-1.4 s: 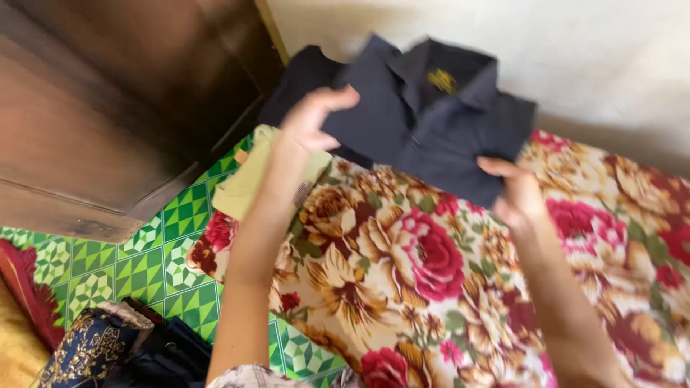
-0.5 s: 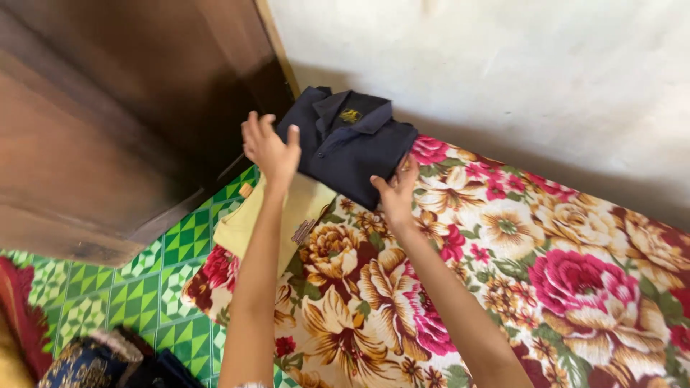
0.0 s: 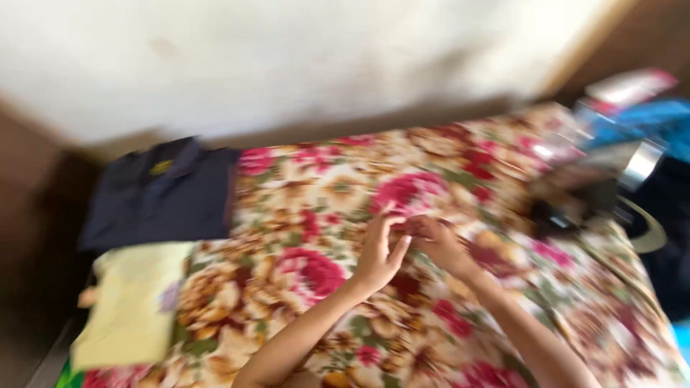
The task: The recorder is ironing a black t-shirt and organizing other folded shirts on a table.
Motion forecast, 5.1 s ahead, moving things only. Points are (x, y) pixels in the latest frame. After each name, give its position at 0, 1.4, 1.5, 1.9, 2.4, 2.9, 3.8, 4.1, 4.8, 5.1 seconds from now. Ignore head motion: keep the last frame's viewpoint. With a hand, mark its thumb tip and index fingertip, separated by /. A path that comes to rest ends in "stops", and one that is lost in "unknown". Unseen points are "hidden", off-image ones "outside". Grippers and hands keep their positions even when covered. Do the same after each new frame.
black t-shirt: hidden (607, 197) (621, 196) outside (605, 317) (397, 157) (353, 178) (358, 178) (370, 143) (366, 160)
left hand: (408, 237)/(401, 220) (624, 213)/(626, 205) (626, 215)/(629, 206) (683, 239)/(640, 187) (518, 281)/(547, 256) (265, 168)/(269, 162) (360, 203)/(346, 174) (299, 206)/(296, 191) (277, 172)/(279, 157) (409, 177)/(417, 164)
right hand: (413, 240)/(407, 219) (621, 187)/(621, 183) (645, 191)/(636, 184) outside (593, 249)/(565, 235) (444, 94)/(421, 103) (413, 121)/(397, 126) (405, 185)/(427, 179) (459, 94)/(448, 76) (383, 173)/(370, 150)

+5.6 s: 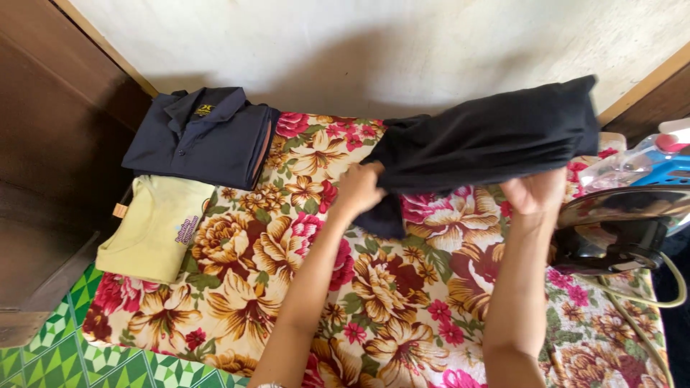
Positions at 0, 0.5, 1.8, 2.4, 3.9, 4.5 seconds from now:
black t-shirt: (474, 145) (428, 165) (428, 68) (439, 171) (396, 211) (404, 222)
left hand: (381, 191)/(382, 166) (355, 218)/(364, 189) outside/(249, 3) (387, 146)/(381, 145) (273, 265)/(261, 243) (271, 283)/(254, 295)
right hand: (559, 128)/(527, 108) (555, 136)/(529, 120) (649, 37)/(608, 6) (526, 134)/(522, 133) (555, 277)/(553, 273) (541, 350)/(532, 352)

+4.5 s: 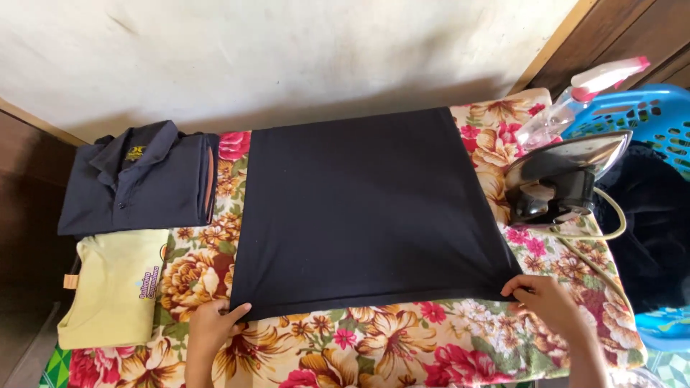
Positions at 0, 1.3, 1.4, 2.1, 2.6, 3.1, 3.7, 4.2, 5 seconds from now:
black t-shirt: (361, 210) (365, 195) stops
clear spray bottle with pink and white nozzle: (566, 108) (594, 64) (597, 59) (459, 202) (480, 197) (465, 199) (419, 208) (354, 183) (424, 246)
left hand: (248, 306)/(234, 323) (350, 248)/(340, 232) (385, 247)/(374, 215) (440, 249)/(424, 217) (257, 222)/(243, 219) (270, 222)/(252, 224) (267, 267)/(261, 255) (256, 289)/(249, 290) (244, 274)/(244, 284)

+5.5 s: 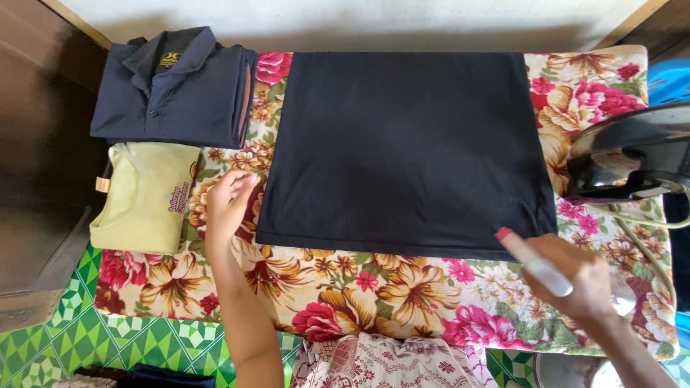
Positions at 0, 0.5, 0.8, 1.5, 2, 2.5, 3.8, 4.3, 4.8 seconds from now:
clear spray bottle with pink and white nozzle: (571, 278) (582, 268) (521, 223) (404, 129) (264, 139) (200, 172) (193, 188) stops
chrome and black corded iron: (631, 154) (631, 154) (631, 154) (631, 154) (631, 154) (631, 154) (516, 127) (520, 127) (527, 207)
left hand: (253, 179)/(255, 176) (311, 169)/(307, 161) (276, 161)/(264, 151) (241, 160)/(241, 158) (311, 175)/(263, 133) (230, 180)/(191, 164) (424, 261)/(429, 251) (456, 261)/(468, 249) (456, 269)/(467, 256)
right hand: (532, 264)/(529, 247) (554, 246)/(556, 222) (501, 223)/(502, 202) (369, 118)/(364, 105) (243, 143)/(250, 114) (502, 154)/(527, 156) (516, 93)/(519, 106) (519, 99)/(519, 116) (533, 189)/(557, 168)

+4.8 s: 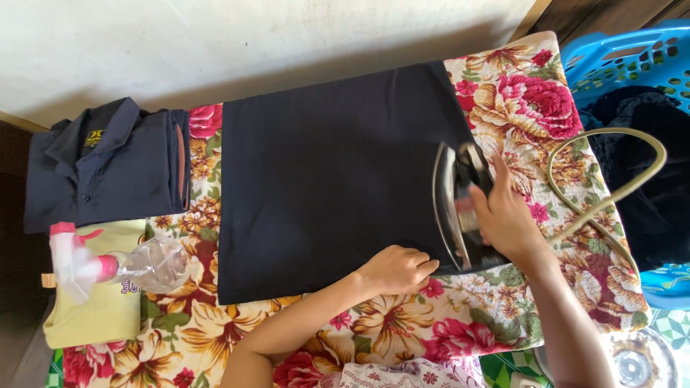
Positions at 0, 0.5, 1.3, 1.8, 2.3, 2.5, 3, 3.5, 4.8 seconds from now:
chrome and black corded iron: (468, 208) (428, 84) (460, 218) (425, 107) (430, 172) (436, 231) (402, 99) (406, 204) (468, 212)
left hand: (426, 278)/(433, 263) (427, 274)/(436, 261) (411, 226)/(406, 199) (416, 236)/(401, 189) (394, 205)/(389, 180) (368, 193)/(360, 169) (367, 192)/(356, 168) stops
right hand: (472, 189)/(491, 163) (429, 42)/(433, 13) (467, 196)/(464, 158) (426, 62)/(427, 33) (434, 140)/(430, 107) (444, 215)/(441, 177) (400, 54)/(402, 24) (418, 178)/(408, 143) (480, 196)/(481, 156)

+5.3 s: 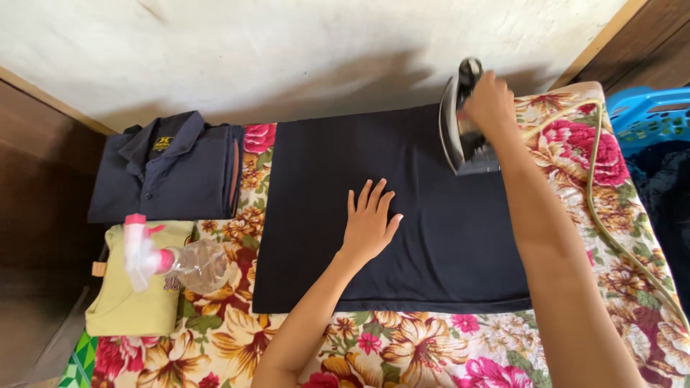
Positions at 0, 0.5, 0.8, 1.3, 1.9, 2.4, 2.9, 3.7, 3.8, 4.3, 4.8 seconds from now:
chrome and black corded iron: (469, 124) (474, 201) (482, 273) (456, 268) (381, 267) (281, 273) (400, 280) (276, 278) (265, 278) (409, 263) (436, 253)
left hand: (399, 216)/(389, 193) (382, 215)/(372, 192) (283, 263)/(267, 248) (259, 278)/(252, 281) (241, 277)/(242, 277) (240, 281)/(233, 281) (239, 293)/(235, 295) (234, 298)/(226, 301) (226, 302)/(219, 305) (243, 288)/(237, 290) (269, 190)/(259, 192)
right hand: (472, 97)/(487, 83) (474, 183)/(487, 175) (491, 274)/(500, 252) (465, 276)/(467, 253) (386, 272)/(388, 249) (277, 263)/(273, 254) (402, 284)/(402, 265) (272, 272)/(267, 263) (264, 271)/(260, 263) (416, 260)/(422, 244) (442, 244)/(445, 241)

